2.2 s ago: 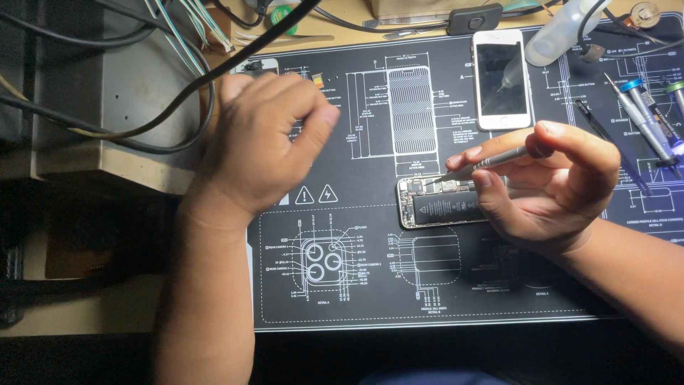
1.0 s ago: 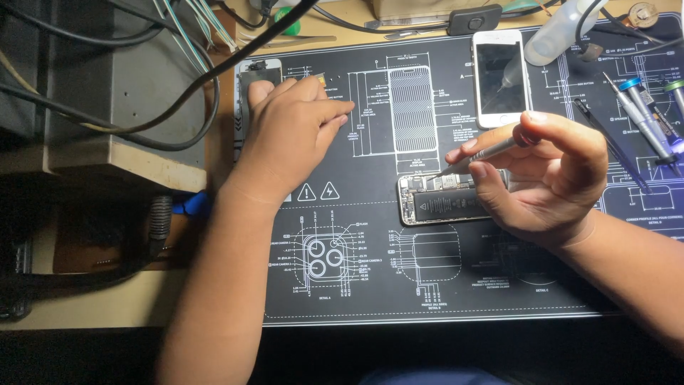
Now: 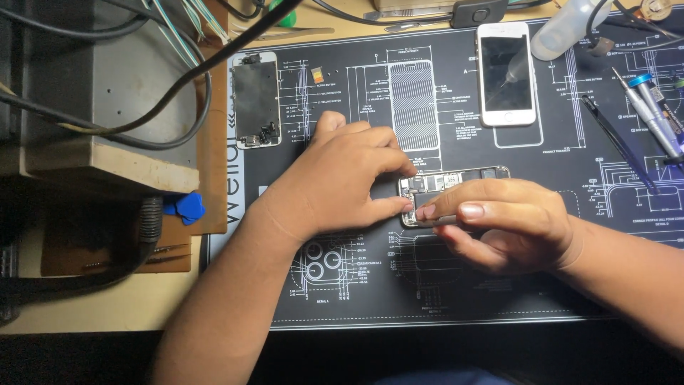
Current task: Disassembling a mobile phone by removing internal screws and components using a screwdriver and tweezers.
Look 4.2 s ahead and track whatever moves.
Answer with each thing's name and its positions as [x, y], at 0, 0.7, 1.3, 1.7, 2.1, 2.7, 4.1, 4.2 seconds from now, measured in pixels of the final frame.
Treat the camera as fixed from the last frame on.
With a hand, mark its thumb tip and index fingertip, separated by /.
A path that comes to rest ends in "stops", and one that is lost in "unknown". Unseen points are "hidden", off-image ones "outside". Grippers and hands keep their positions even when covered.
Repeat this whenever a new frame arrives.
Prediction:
silver screwdriver with red cap: [445, 221] [432, 225] [435, 232] [432, 231] [429, 231] [423, 229] stops
opened phone body: [454, 195] [452, 196] [452, 201] [449, 198] [436, 199] [428, 206] stops
left hand: [412, 205]/[409, 180] [411, 207]/[406, 180] [432, 246]/[428, 235] [421, 254]/[394, 244] [428, 234]/[397, 234] [428, 242]/[396, 216] [420, 252]/[402, 225] [411, 244]/[410, 230]
right hand: [446, 231]/[464, 206] [430, 237]/[447, 219] [447, 247]/[443, 230] [422, 261]/[423, 250] [448, 256]/[434, 234] [429, 250]/[436, 224] [445, 250]/[425, 233] [431, 251]/[435, 232]

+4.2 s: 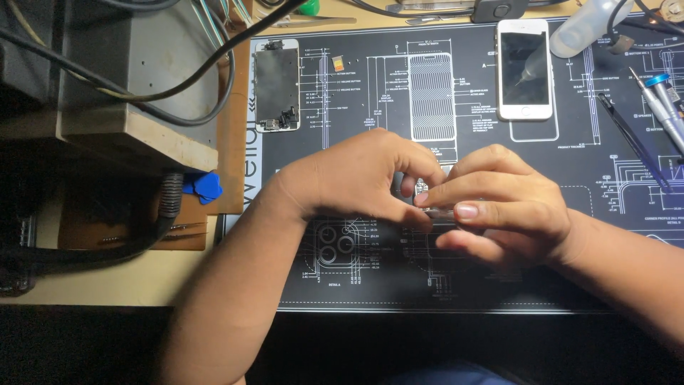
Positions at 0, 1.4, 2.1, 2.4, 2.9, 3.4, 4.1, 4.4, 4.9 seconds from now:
silver screwdriver with red cap: [444, 214] [471, 175] [534, 128] [530, 128] [537, 123] [555, 124] [537, 135] [501, 157] [475, 167]
opened phone body: [449, 186] [467, 188] [471, 186] stops
left hand: [429, 227]/[429, 214] [408, 206]/[420, 196] [352, 111]/[349, 112] [351, 112]/[353, 112] [344, 109]/[355, 103] [411, 199]/[421, 197] [414, 204]/[419, 210] stops
right hand: [450, 233]/[458, 210] [471, 186]/[505, 143] [528, 131]/[602, 89] [524, 132]/[599, 91] [531, 127]/[595, 84] [550, 127]/[612, 81] [539, 132]/[593, 89] [499, 165]/[538, 117] [472, 178]/[505, 124]

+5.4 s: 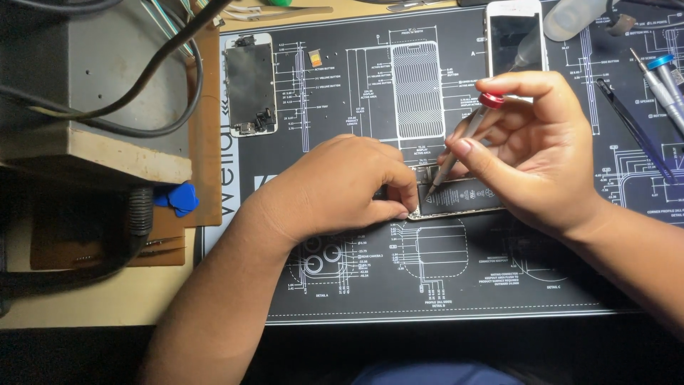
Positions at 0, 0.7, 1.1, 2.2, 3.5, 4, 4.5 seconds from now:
silver screwdriver with red cap: [464, 142] [517, 127] [505, 132] [550, 99] [523, 173] [519, 157] [532, 134]
left hand: [404, 211]/[403, 215] [413, 208]/[405, 205] [417, 200]/[403, 205] [421, 230]/[418, 169] [414, 228]/[411, 166] stops
right hand: [453, 150]/[486, 92] [514, 123]/[585, 75] [501, 129]/[561, 80] [537, 116]/[582, 14] [500, 186]/[485, 181] [484, 165]/[491, 183] [517, 145]/[540, 166]

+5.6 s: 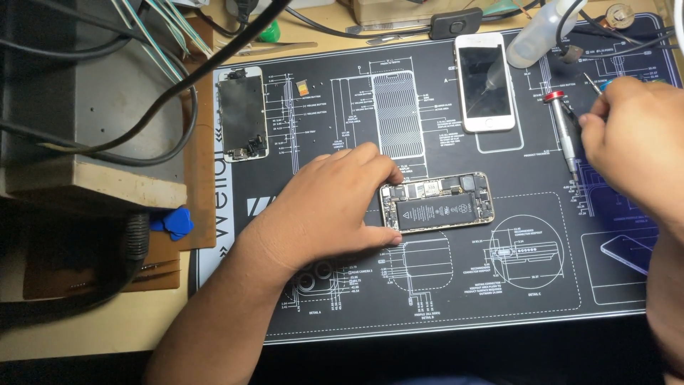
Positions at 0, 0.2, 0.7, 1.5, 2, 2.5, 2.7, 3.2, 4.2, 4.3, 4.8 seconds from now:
opened phone body: [437, 203] [433, 203] [424, 199] [404, 187] stops
thin dark metal pry tool: [576, 120] [580, 127] [552, 134] [479, 156] [460, 205] [448, 233] [449, 232] [446, 243] [442, 260] [443, 262] [444, 238]
left hand: [401, 243]/[396, 185] [396, 237]/[390, 185] [420, 234]/[409, 164] [397, 220]/[392, 166] [397, 222]/[390, 166] [403, 214]/[389, 162] [401, 210]/[388, 163] [399, 213]/[386, 168] [390, 201]/[366, 212] [392, 207]/[368, 210] [369, 197]/[369, 211]
right hand: [588, 118]/[603, 124] [591, 141]/[605, 144] [568, 146]/[572, 150] [468, 184]/[468, 181] [450, 224]/[458, 215] [435, 237]/[440, 224] [434, 232]/[440, 220] [445, 231]/[431, 219] [431, 231]/[434, 227] [429, 232]/[438, 231] [438, 229]/[428, 220]

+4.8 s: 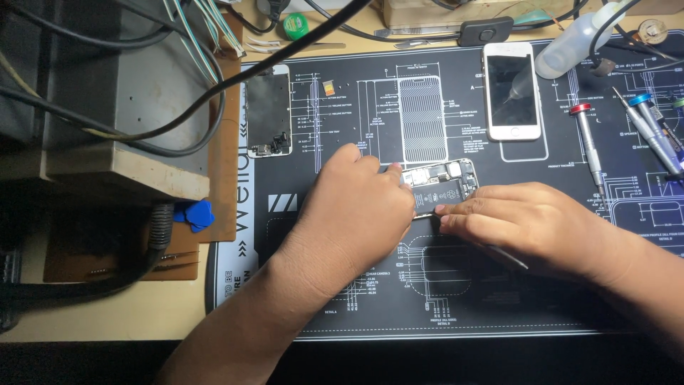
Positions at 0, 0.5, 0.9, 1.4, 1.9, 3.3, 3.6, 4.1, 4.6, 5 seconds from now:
thin dark metal pry tool: [485, 242] [467, 275] [473, 270] [472, 265] [488, 261] [494, 253] [496, 252] [499, 249] [504, 245] [505, 245]
left hand: [391, 199]/[389, 213] [411, 216]/[386, 209] [409, 208]/[388, 207] [401, 213]/[388, 210] [386, 204]/[394, 205] [381, 204]/[392, 212] [393, 204]/[401, 205] [392, 207]/[400, 211] [398, 207]/[402, 206] [402, 206]/[405, 200]
right hand: [461, 235]/[450, 225] [461, 253]/[445, 240] [465, 248]/[443, 235] [457, 237]/[444, 227] [479, 233]/[456, 221] [489, 236]/[460, 221] [486, 227]/[455, 212] [488, 228]/[454, 209] [475, 227]/[454, 206] [475, 227]/[453, 204]

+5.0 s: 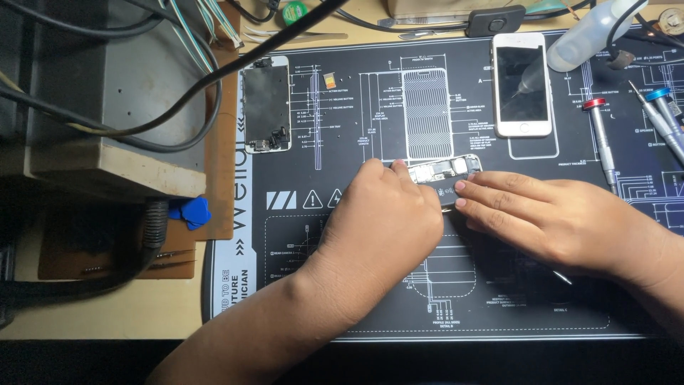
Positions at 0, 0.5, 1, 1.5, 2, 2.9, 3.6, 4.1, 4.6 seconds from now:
black phone battery: [441, 192] [443, 191] [442, 189] [439, 189] [417, 179] [416, 107] [414, 112] stops
thin dark metal pry tool: [514, 246] [516, 244] [521, 239] [524, 235] [549, 244] [551, 232] [583, 210] [552, 167] [559, 176]
left hand: [406, 203]/[409, 197] [404, 192]/[406, 205] [407, 188]/[406, 198] [398, 201]/[405, 199] [394, 159]/[382, 179] [377, 113]/[386, 117] [377, 128]/[387, 135] [400, 233]/[395, 168] [396, 231]/[398, 177]
right hand: [483, 227]/[460, 203] [487, 221]/[469, 205] [484, 220]/[474, 204] [487, 218]/[475, 201] [508, 221]/[496, 206] [502, 209]/[497, 197] [520, 200]/[521, 191] [550, 182]/[534, 149] [564, 188]/[545, 165]

